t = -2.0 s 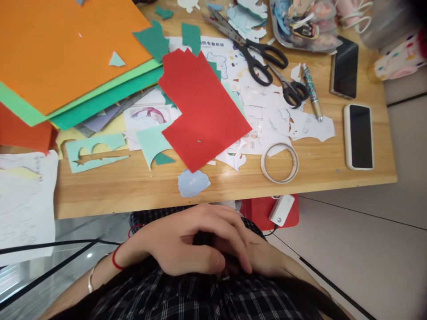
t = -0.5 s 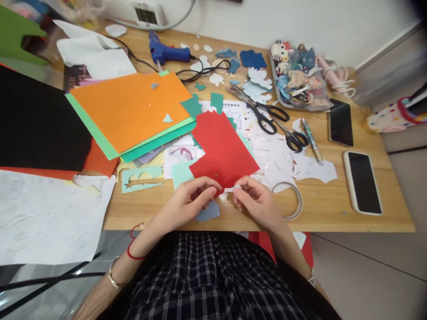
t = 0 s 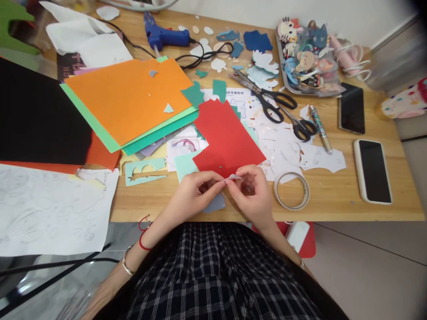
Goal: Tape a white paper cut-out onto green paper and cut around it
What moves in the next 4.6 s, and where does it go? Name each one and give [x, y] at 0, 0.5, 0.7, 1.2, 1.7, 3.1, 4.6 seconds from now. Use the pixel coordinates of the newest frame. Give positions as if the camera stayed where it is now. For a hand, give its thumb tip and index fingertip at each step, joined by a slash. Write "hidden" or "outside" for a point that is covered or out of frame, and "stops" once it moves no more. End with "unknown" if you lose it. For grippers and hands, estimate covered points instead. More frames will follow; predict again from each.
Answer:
small white paper cut-out: [233, 178] [225, 176] [226, 179] [226, 184] [226, 183] [227, 188] [226, 179]
left hand: [226, 184]/[227, 188] [224, 179]/[224, 189] [222, 182]/[223, 194] [223, 189]/[224, 196] [224, 190]/[222, 197] [226, 195]/[225, 196] [224, 187]/[225, 190]
right hand: [228, 182]/[236, 176] [227, 182]/[226, 180] [227, 184]/[226, 182] [229, 183]/[230, 187] stops

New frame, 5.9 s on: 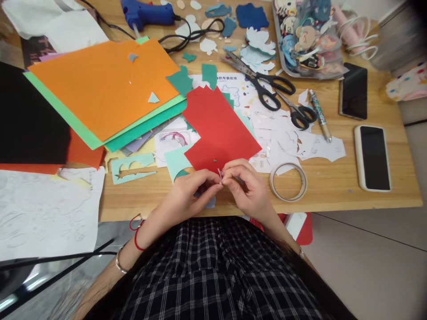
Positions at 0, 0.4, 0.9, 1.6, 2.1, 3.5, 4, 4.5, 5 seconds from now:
left hand: [220, 187]/[220, 186] [219, 186]/[218, 188] [221, 187]/[218, 185] [218, 183]/[217, 183] [218, 184]/[217, 183] [214, 183]/[216, 185] [212, 182]/[214, 184] [203, 173]/[203, 178] [214, 178]/[215, 170]
right hand: [226, 179]/[224, 184] [226, 178]/[225, 183] [225, 178]/[223, 182] [224, 177]/[221, 179] [223, 178]/[221, 180] [219, 185]/[219, 182] [226, 180]/[224, 182] [230, 177]/[229, 182] [232, 175]/[231, 177]

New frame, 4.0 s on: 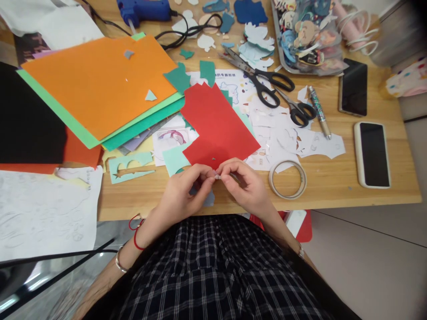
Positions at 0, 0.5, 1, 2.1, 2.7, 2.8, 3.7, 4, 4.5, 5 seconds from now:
white tape backing strip: hidden [209, 171] hidden hidden hidden hidden hidden hidden [188, 162] [188, 162]
left hand: [210, 180]/[213, 182] [202, 171]/[201, 176] [213, 176]/[214, 168] [214, 177]/[220, 177] [212, 176]/[218, 170] [212, 176]/[214, 180] [212, 176]/[221, 174] [206, 177]/[204, 172] [210, 181]/[204, 178] [205, 181]/[208, 185]
right hand: [224, 178]/[223, 180] [229, 174]/[228, 180] [230, 173]/[230, 175] [225, 180]/[224, 175] [232, 171]/[229, 178] [231, 172]/[230, 179] [225, 174]/[224, 183] [231, 170]/[228, 175] [226, 181]/[225, 186] [224, 178]/[224, 184]

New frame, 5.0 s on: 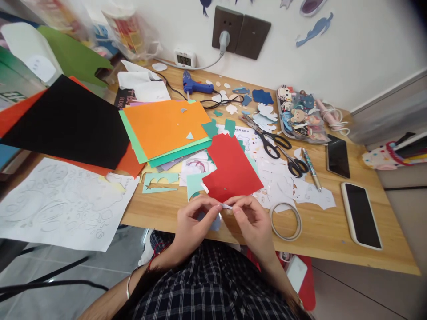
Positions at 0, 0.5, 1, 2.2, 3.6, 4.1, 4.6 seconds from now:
small white paper cut-out: [227, 206] [218, 203] stops
left hand: [219, 205]/[220, 209] [206, 211]/[214, 202] [204, 212]/[217, 204] [202, 214]/[212, 197] [203, 218]/[216, 204] stops
right hand: [235, 206]/[234, 211] [227, 199]/[226, 203] [227, 199]/[226, 204] [227, 197]/[234, 204] unknown

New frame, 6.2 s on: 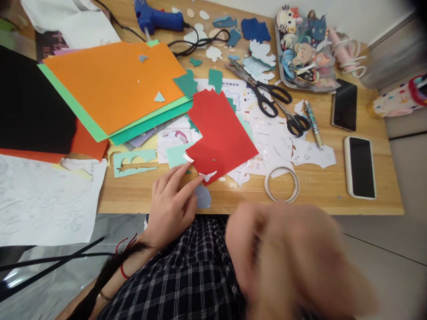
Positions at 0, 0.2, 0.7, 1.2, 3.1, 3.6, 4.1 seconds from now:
red paper sheet: [218, 134] [218, 134] [222, 134] [232, 106] [240, 241] [244, 229] [208, 154]
small white paper cut-out: [209, 176] [207, 174] [208, 175] [228, 164] [234, 168] [243, 167] hidden
left hand: [191, 190]/[203, 175] [190, 169]/[194, 154] [206, 148]/[202, 131] [205, 127]/[207, 130] [214, 205]/[241, 189] [218, 172]/[234, 182] [233, 158]/[221, 183]
right hand: [226, 228]/[242, 251] [224, 194]/[216, 201] [225, 193]/[215, 198] [241, 173]/[244, 161] [272, 183]/[255, 180] [283, 172]/[252, 176] [269, 120]/[249, 133]

